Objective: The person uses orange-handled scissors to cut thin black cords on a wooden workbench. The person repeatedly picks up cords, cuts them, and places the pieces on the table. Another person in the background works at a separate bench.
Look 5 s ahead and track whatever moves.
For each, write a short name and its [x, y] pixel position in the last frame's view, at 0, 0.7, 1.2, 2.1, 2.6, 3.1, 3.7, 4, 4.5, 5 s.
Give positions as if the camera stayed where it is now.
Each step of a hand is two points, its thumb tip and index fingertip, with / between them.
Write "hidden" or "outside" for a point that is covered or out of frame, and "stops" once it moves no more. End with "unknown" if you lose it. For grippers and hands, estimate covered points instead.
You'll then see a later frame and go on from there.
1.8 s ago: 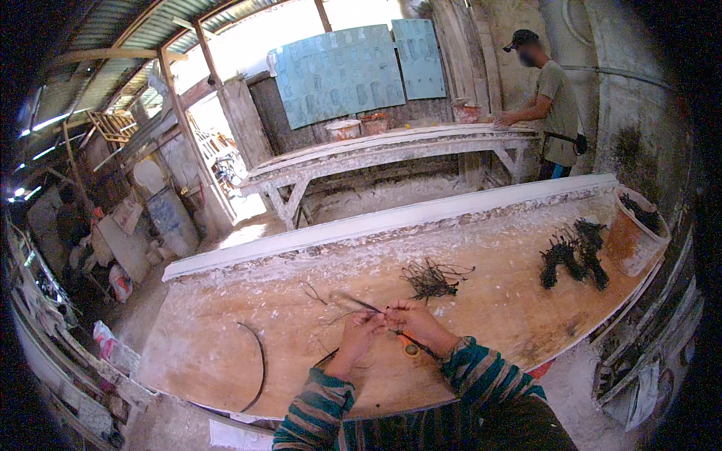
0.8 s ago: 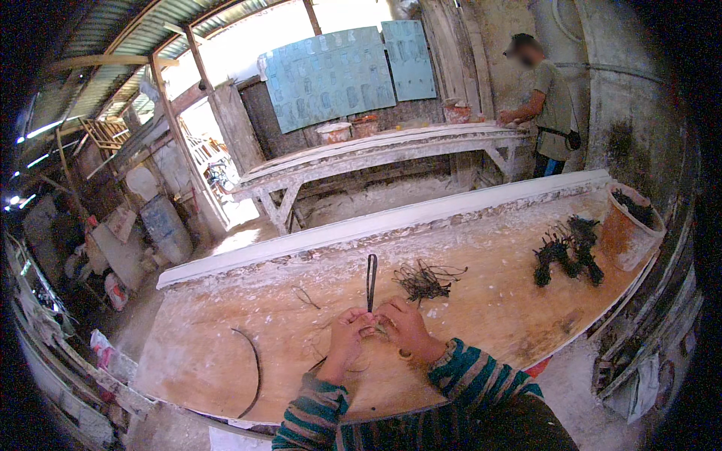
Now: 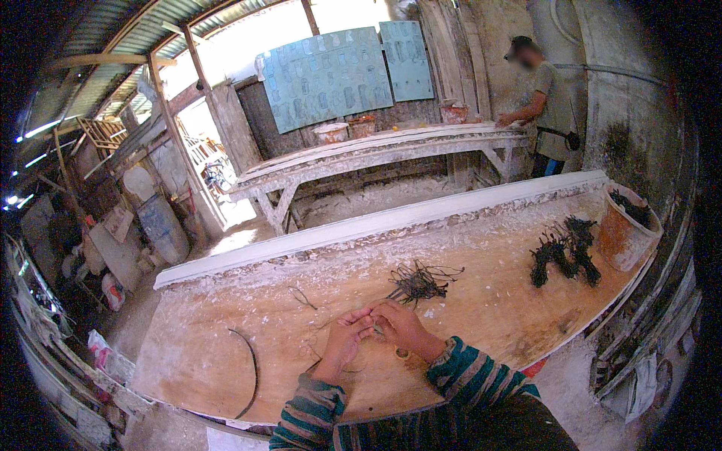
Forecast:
black cord loop: [372, 299] [376, 313] [376, 317] [376, 315] [372, 315] [372, 314] [369, 313] [370, 314] hidden hidden
left hand: [366, 317]/[369, 311] [371, 318]/[364, 310] [376, 324]/[366, 315] [373, 320]/[345, 296] [371, 318]/[361, 301] [369, 318]/[369, 314] [367, 317]/[367, 312] [369, 317]/[370, 311] stops

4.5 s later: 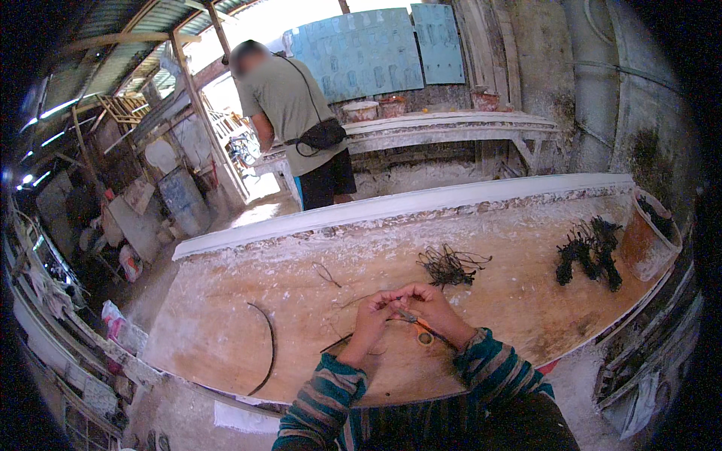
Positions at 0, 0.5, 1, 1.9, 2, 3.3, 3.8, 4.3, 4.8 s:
black cord loop: hidden hidden hidden [404, 299] [404, 300] [414, 278] [416, 286] [400, 289] [391, 288]
left hand: [399, 302]/[400, 295] [398, 301]/[399, 297] [396, 303]/[397, 303] [398, 310]/[399, 301] [398, 310]/[399, 303] [402, 310]/[404, 300] [400, 311]/[404, 302] [386, 297]/[387, 291] [378, 292]/[379, 288]
right hand: [402, 300]/[397, 299] [406, 299]/[401, 298] [408, 302]/[402, 300] [404, 304]/[405, 298] [403, 305]/[404, 299] [422, 278]/[420, 276] [404, 299]/[402, 286] [419, 284]/[415, 277] [414, 291]/[407, 282]

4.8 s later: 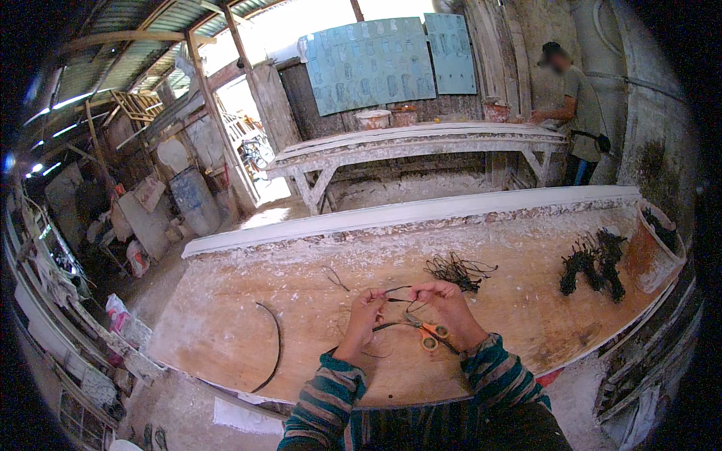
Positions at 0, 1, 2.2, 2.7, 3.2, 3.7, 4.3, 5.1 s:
black cord loop: [398, 293] [394, 295] [426, 301] [382, 305] [407, 297] [407, 291] [391, 305] [394, 296]
left hand: [385, 297]/[386, 293] [376, 292]/[375, 288] [415, 326]/[416, 326] [370, 289]/[370, 289] [406, 319]/[402, 319] [389, 298]/[387, 300] [381, 295]/[379, 294] [379, 292]/[376, 296]
right hand: [420, 296]/[414, 287] [415, 302]/[413, 293] [432, 283]/[430, 276] [400, 323]/[395, 318] [419, 303]/[418, 301] [426, 290]/[426, 286] [402, 324]/[401, 321] [414, 304]/[413, 300]

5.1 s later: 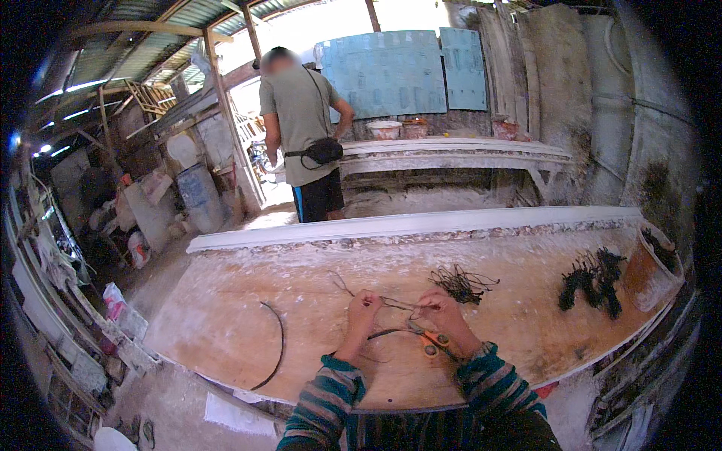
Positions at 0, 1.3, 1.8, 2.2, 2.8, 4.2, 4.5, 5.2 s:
black cord loop: [398, 303] [396, 305] [395, 320] [418, 311] [403, 302] [435, 316] [422, 301] [388, 309]
left hand: [383, 299]/[380, 303] [381, 298]/[379, 299] [391, 307]/[391, 304] [416, 329]/[417, 329] [386, 301]/[384, 302] [432, 336]/[432, 338] [407, 312]/[407, 315] [374, 297]/[370, 296]
right hand: [417, 313]/[416, 309] [414, 317]/[413, 312] [402, 339]/[402, 334] [425, 305]/[427, 300] [421, 309]/[419, 306] [437, 297]/[437, 296] [438, 293]/[437, 290] [403, 326]/[409, 323]

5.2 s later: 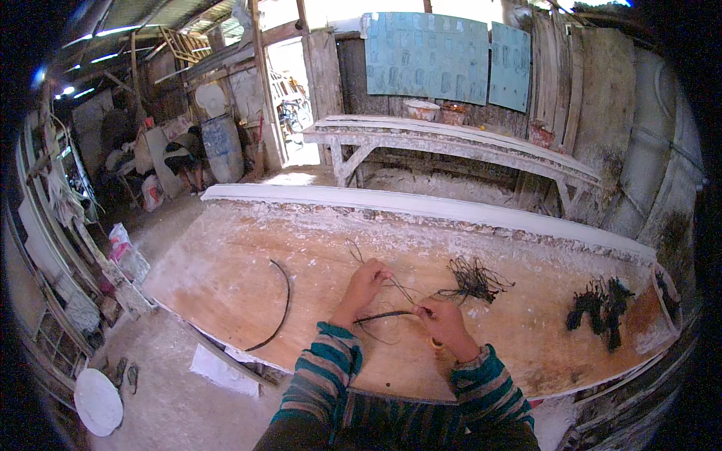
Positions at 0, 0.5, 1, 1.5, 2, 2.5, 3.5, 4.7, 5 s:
black cord loop: [402, 290] [409, 284] [464, 284] hidden hidden hidden hidden hidden hidden
black cord strip: [395, 313] [395, 313] [415, 316] [419, 293] [415, 280] [424, 268] [431, 266] [411, 260] [410, 261]
left hand: [389, 274]/[385, 273] [391, 274]/[389, 271] [403, 321]/[404, 311] [399, 281]/[397, 277] [379, 267]/[378, 263] [376, 269]/[375, 266] [421, 299]/[423, 298] [414, 289]/[417, 288] [415, 290]/[418, 288]
right hand: [415, 309]/[421, 307] [432, 297]/[435, 296] [456, 285]/[460, 280] [417, 311]/[420, 313] [437, 297]/[436, 299] [472, 284]/[469, 277] [430, 298]/[428, 297] [425, 303]/[423, 294] [422, 307]/[420, 296]

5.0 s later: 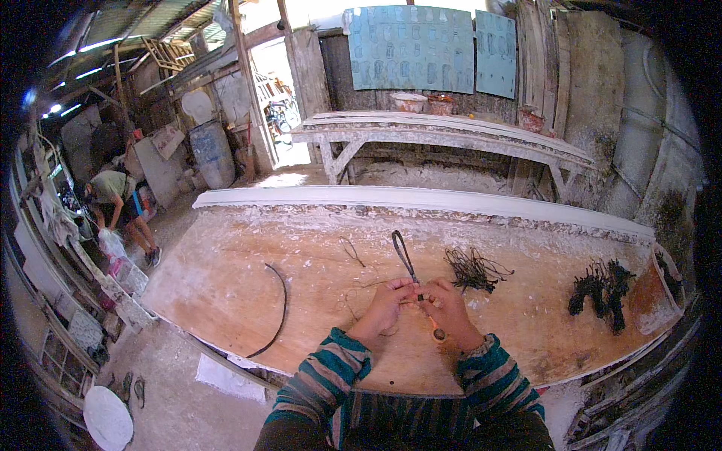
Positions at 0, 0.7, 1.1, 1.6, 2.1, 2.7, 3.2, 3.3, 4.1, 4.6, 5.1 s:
black cord strip: [405, 257] [395, 262] [404, 261] [424, 272] [429, 262] [428, 259] [420, 265] [419, 266] [420, 289] stops
right hand: [422, 302]/[419, 291] [429, 291]/[425, 287] stops

